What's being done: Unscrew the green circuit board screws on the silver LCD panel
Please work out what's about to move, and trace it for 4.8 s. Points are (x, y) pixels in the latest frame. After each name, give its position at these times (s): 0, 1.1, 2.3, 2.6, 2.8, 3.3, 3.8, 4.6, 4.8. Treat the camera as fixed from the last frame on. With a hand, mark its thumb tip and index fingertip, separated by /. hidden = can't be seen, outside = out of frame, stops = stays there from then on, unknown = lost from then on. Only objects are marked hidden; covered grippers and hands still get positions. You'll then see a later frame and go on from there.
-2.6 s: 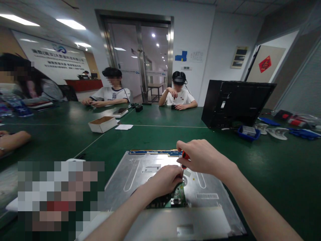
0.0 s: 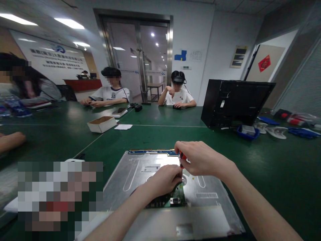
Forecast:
right hand: (183, 160)/(178, 156) (178, 156)/(184, 153) (177, 156)/(184, 153) (181, 157)/(179, 153) (183, 164)/(178, 156) (181, 158)/(181, 155) (179, 157)/(183, 158) (180, 163)/(179, 159) (175, 157)/(184, 160)

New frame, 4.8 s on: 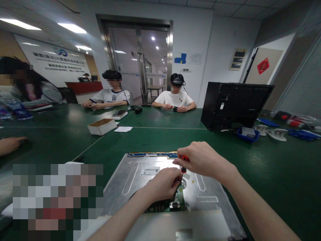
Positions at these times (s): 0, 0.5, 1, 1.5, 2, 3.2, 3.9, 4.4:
right hand: (175, 160)/(184, 163) (176, 163)/(180, 159) (183, 163)/(179, 158) stops

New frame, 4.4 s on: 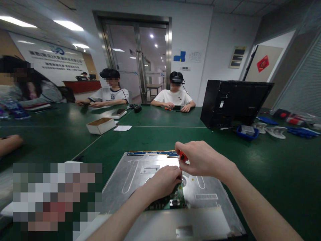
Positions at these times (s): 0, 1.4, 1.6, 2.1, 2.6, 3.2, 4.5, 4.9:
right hand: (182, 161)/(180, 157) (183, 162)/(181, 157) (177, 162)/(182, 158) (179, 163)/(181, 159) (182, 164)/(179, 159) (175, 161)/(182, 160) (179, 158)/(181, 155) (176, 157)/(180, 154)

